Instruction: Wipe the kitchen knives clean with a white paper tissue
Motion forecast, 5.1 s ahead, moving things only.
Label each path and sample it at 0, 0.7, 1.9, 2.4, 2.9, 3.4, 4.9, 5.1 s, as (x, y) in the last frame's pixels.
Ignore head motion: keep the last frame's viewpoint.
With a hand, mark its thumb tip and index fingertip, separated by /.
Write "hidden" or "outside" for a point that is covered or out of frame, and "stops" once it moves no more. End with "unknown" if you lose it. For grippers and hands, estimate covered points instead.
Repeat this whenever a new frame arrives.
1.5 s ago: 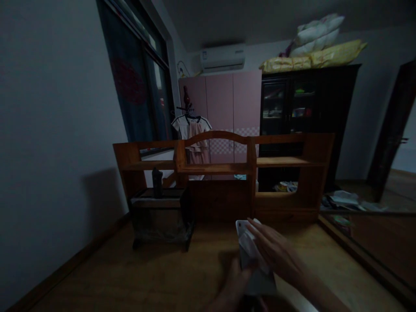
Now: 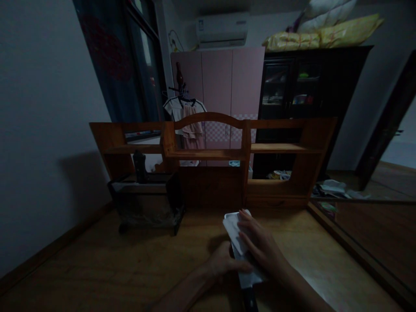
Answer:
steel cleaver with black handle: (245, 274) (244, 270) (242, 271) (243, 269) (242, 268) (239, 267) (238, 263) (240, 263)
white paper tissue: (236, 231) (236, 226) (232, 232) (240, 228) (242, 222) (236, 230) stops
left hand: (253, 270)/(253, 253) (254, 265)/(251, 240) (252, 269)/(250, 236) (251, 265)/(243, 231) (250, 264)/(242, 230) (250, 264)/(243, 228) (250, 265)/(241, 224) (243, 245)/(239, 225)
right hand: (244, 236)/(237, 224) (240, 240)/(232, 222) (239, 247)/(227, 228) (245, 238)/(236, 221) (249, 234)/(241, 216) (239, 248)/(229, 230) (240, 246)/(232, 226) (240, 249)/(229, 231)

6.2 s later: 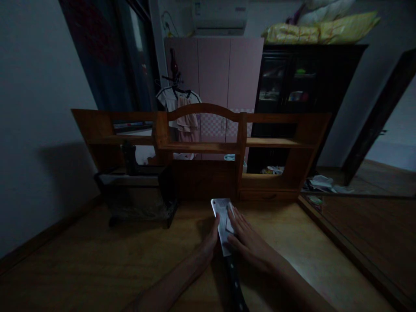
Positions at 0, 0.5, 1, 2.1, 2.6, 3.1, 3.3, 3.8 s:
white paper tissue: (230, 221) (231, 224) (221, 231) (222, 225) (221, 227) (223, 231) stops
right hand: (230, 239)/(231, 211) (223, 254)/(220, 222) (222, 246)/(216, 221) (228, 237)/(227, 214) (230, 234)/(224, 218) (230, 237)/(220, 223) (228, 239)/(218, 227) (228, 242)/(223, 218)

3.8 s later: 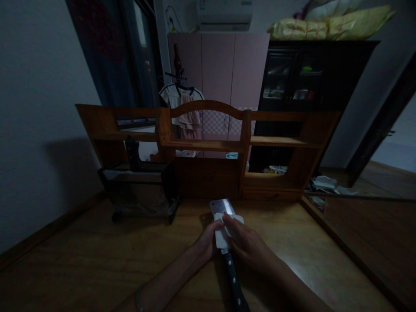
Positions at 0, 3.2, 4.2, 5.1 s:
white paper tissue: (226, 230) (224, 221) (227, 216) (229, 214)
right hand: (231, 240)/(225, 217) (235, 235)/(225, 224) (230, 237)/(225, 216) (234, 231)/(228, 214)

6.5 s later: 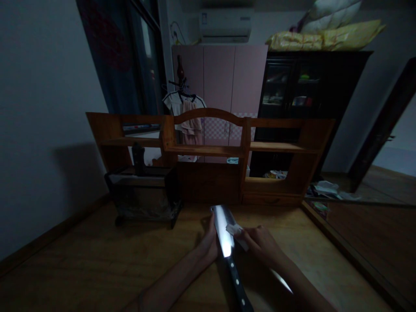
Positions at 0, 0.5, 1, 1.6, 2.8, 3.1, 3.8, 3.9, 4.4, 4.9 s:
white paper tissue: (237, 235) (229, 221) (222, 238) (223, 232) (221, 241) (228, 242) (232, 236) (226, 237) (220, 244) (237, 247)
left hand: (219, 213)/(234, 220) (218, 214)/(232, 215) (215, 214)/(229, 224) (211, 214)/(230, 219) (212, 214)/(230, 221) (212, 213)/(231, 220) (213, 213)/(231, 218) (213, 214)/(231, 219) (210, 215)/(228, 224) (207, 213)/(228, 218)
right hand: (241, 230)/(243, 244) (233, 240)/(230, 217) (231, 244)/(222, 227) (230, 246)/(221, 231) (234, 253)/(218, 245) (236, 254)/(226, 252) (239, 247)/(227, 236) (237, 249)/(223, 237) (231, 255)/(218, 248) (244, 253)/(235, 253)

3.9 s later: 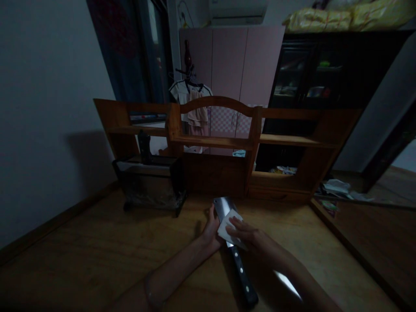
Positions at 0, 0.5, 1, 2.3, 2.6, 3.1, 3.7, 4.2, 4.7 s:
white paper tissue: (231, 229) (224, 235) (242, 239) (238, 213) (249, 208) (227, 219) (238, 214) (227, 225) (234, 220)
right hand: (241, 242)/(228, 229) (235, 247)/(222, 240) (248, 246)/(239, 245) (247, 224)/(238, 210) (256, 218)/(248, 203) (236, 232)/(227, 216) (241, 226)/(235, 212) (235, 237)/(226, 221) (241, 228)/(233, 215)

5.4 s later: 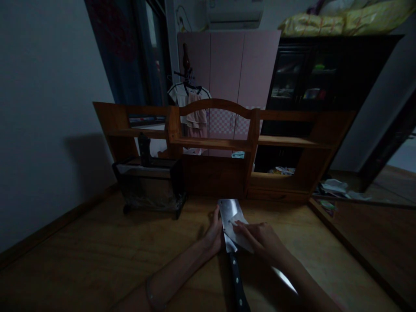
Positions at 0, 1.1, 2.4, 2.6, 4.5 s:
steel cleaver with black handle: (232, 246) (224, 249) (226, 247) (227, 246) (234, 243)
white paper tissue: (239, 234) (236, 215) (229, 233) (228, 238) (225, 229)
right hand: (241, 230)/(233, 229) (239, 233)/(236, 210) (238, 239)/(230, 235) (236, 243)/(228, 241) (234, 243)/(223, 228)

